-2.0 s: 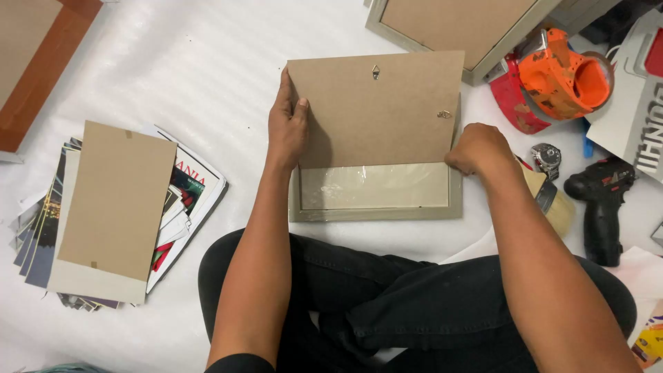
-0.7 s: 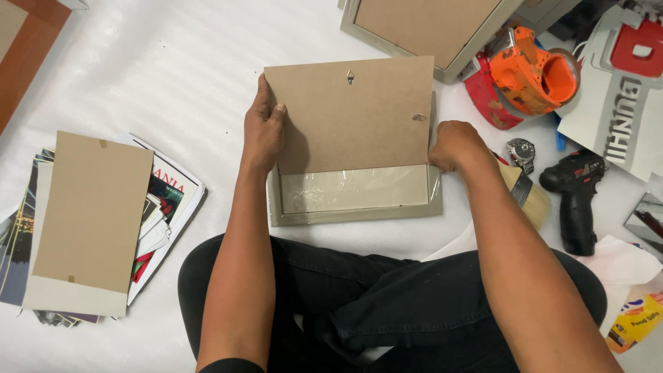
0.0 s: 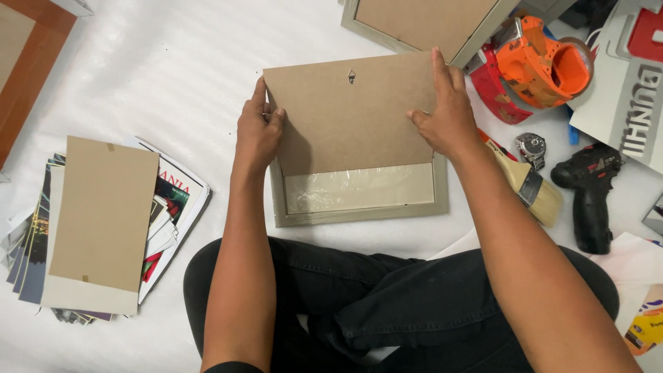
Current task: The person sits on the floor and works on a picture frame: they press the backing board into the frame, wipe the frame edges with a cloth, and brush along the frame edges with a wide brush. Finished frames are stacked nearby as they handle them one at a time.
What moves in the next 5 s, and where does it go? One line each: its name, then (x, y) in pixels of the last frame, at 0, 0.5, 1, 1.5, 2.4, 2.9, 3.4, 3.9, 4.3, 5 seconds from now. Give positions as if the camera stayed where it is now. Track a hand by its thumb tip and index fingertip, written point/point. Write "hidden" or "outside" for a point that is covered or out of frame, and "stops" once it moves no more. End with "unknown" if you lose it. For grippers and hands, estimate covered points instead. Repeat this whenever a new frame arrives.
brown backing board: (353, 114) (358, 132) (353, 153) (357, 165) (356, 164) (354, 165) (354, 163) (375, 192) (472, 30) (483, 9)
left hand: (278, 111)/(264, 75) (284, 127)/(270, 83) (287, 123)/(273, 108) (284, 135)/(283, 122) (283, 133)/(295, 118) (295, 134)/(290, 118) (295, 125)/(289, 119) (289, 112)/(276, 92) (306, 119)/(307, 105) (315, 114)/(310, 103)
right hand: (415, 114)/(436, 48) (416, 133)/(437, 66) (412, 143)/(424, 97) (418, 138)/(425, 108) (402, 139)/(410, 106) (401, 142)/(408, 108) (403, 141)/(411, 106) (452, 173)/(458, 176) (583, 47)/(589, 41) (568, 35)/(575, 26)

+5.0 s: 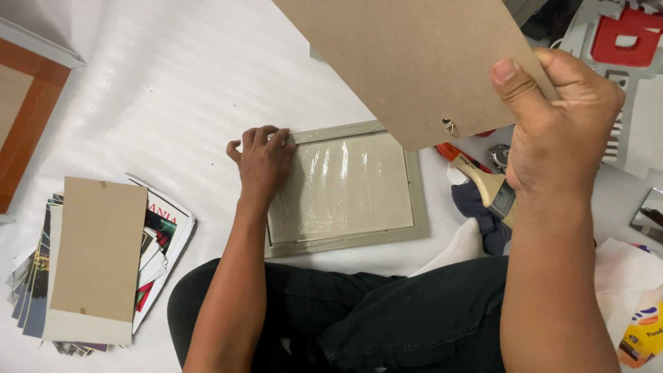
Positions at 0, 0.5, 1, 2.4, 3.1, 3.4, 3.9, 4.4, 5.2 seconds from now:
brown backing board: (420, 47) (450, 36) (452, 28) (341, 151) (342, 170) (345, 179) (346, 184) (339, 178) (329, 170)
small grey picture frame: (342, 189) (338, 180) (342, 179) (342, 193) (336, 187) (340, 186) (340, 185) (328, 183) (341, 164)
left hand: (294, 145)/(289, 134) (392, 181)/(385, 154) (371, 122)/(368, 116) (382, 262)/(365, 224) (382, 274)/(366, 230) (384, 272)/(365, 231) (379, 263)/(369, 226) (248, 207)/(233, 188) (260, 180)/(252, 170)
right hand: (501, 66)/(509, 56) (529, 51)/(539, 47) (552, 47)/(561, 41) (381, 136)/(363, 107) (371, 146)/(356, 123) (368, 153)/(354, 129) (362, 161)/(357, 138) (339, 182)/(324, 145) (287, 223)/(260, 188)

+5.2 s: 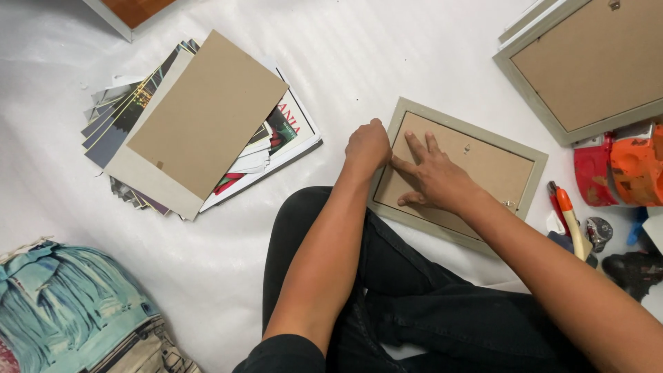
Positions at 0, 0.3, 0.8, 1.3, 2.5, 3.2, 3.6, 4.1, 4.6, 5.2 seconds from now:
brown backing board: (453, 176) (454, 180) (457, 177) (456, 178) (468, 190) stops
small grey picture frame: (453, 176) (454, 179) (458, 177) (457, 177) (466, 188) (473, 191) stops
left hand: (384, 150)/(376, 137) (381, 150)/(376, 138) (386, 151)/(376, 147) (388, 151)/(378, 150) (410, 167)/(385, 158) (389, 175)/(397, 162) (399, 192)/(408, 158) (394, 185)/(395, 167) (404, 180)/(399, 168) (406, 213)/(401, 165)
right hand: (399, 203)/(390, 158) (417, 199)/(393, 145) (428, 186)/(387, 141) (428, 188)/(386, 142) (504, 215)/(499, 196) (544, 225)/(534, 206) (543, 241)/(522, 212) (557, 231)/(544, 219) (552, 241)/(541, 219) (491, 248)/(525, 221)

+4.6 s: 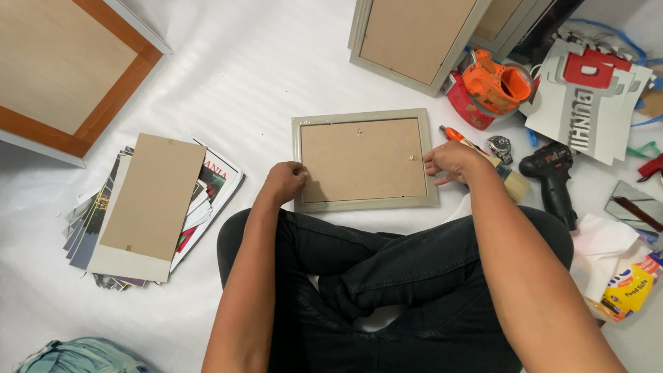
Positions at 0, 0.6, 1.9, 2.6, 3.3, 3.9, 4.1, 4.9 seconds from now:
wide brush with orange-tipped handle: (495, 166) (495, 166) (495, 166) (495, 166) (479, 164) (465, 156) (343, 158) (325, 168)
left hand: (305, 176)/(303, 171) (320, 200)/(301, 167) (316, 182)/(312, 136) (315, 179)/(321, 131) (299, 170)/(278, 166) (308, 179)/(288, 167) (310, 177)/(289, 165) (310, 171)/(290, 163)
right hand: (434, 168)/(426, 158) (402, 197)/(421, 166) (397, 173)/(393, 124) (398, 171)/(388, 126) (471, 166)/(480, 158) (457, 135)/(472, 132) (349, 159)/(347, 152) (333, 176)/(329, 167)

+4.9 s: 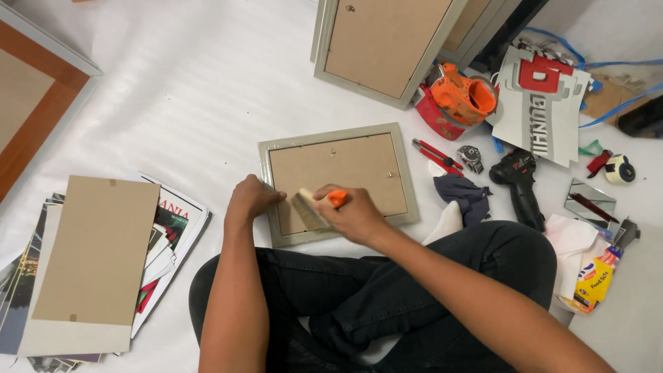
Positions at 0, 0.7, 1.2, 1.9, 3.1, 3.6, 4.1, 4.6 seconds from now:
brown backing board: (338, 183) (338, 183) (338, 183) (339, 185) (349, 153) hidden hidden hidden
small grey picture frame: (338, 183) (333, 186) (335, 184) (339, 185) (351, 150) (336, 145) (308, 163) (288, 160)
wide brush with orange-tipped handle: (317, 206) (326, 154) (483, 187) (486, 210) stops
dark blue cloth: (463, 197) (463, 197) (463, 197) (463, 197) (463, 197) (463, 197) (461, 215) (448, 176)
left hand: (288, 199)/(263, 191) (286, 201)/(260, 194) (284, 198)/(260, 193) (277, 183)/(258, 198) (297, 183)/(271, 179) (372, 134)/(314, 95) (316, 153)/(289, 100) (292, 153)/(264, 100)
right hand: (321, 208)/(315, 198) (329, 153)/(328, 151) (454, 180)/(467, 179) (387, 182)/(411, 172) (408, 167)/(408, 113) (398, 153)/(364, 141) (450, 208)/(428, 200) (440, 145)/(425, 137)

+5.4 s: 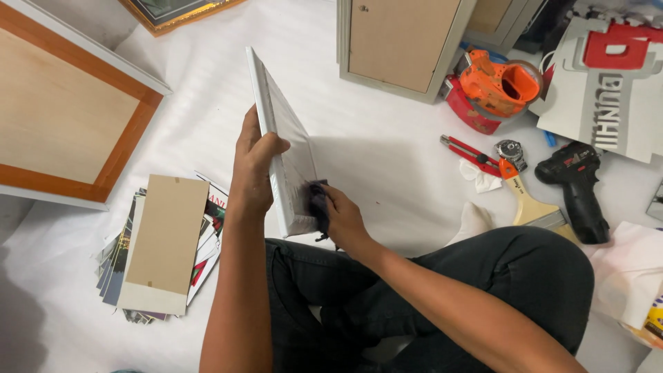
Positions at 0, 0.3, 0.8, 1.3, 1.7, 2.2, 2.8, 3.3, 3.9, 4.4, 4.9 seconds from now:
brown backing board: hidden hidden hidden hidden hidden hidden hidden (347, 159) (392, 160) (379, 165) (369, 166)
small grey picture frame: (285, 150) (282, 146) (282, 164) (264, 149) (261, 150) (275, 148) (285, 139) (352, 154) (395, 159) (380, 164) (369, 166)
dark blue cloth: (319, 209) (295, 190) (267, 98) (312, 137) (273, 115) (288, 231) (275, 262) (424, 215) (505, 194) (493, 194) (469, 193)
left hand: (285, 151)/(270, 102) (282, 151)/(273, 99) (274, 162)/(275, 109) (262, 160)/(262, 96) (263, 153)/(259, 93) (277, 152)/(266, 101) (294, 142)/(280, 99) (299, 147)/(297, 145) (322, 172)/(322, 183) (307, 159)/(303, 180) (310, 169)/(297, 174)
right hand: (323, 194)/(318, 189) (302, 205)/(297, 156) (283, 84)/(269, 64) (320, 117)/(312, 122) (293, 108)/(282, 93) (304, 216)/(296, 186) (292, 197)/(290, 171) (373, 142)/(386, 124) (472, 153)/(471, 132) (461, 163)/(469, 145) (443, 163)/(446, 153)

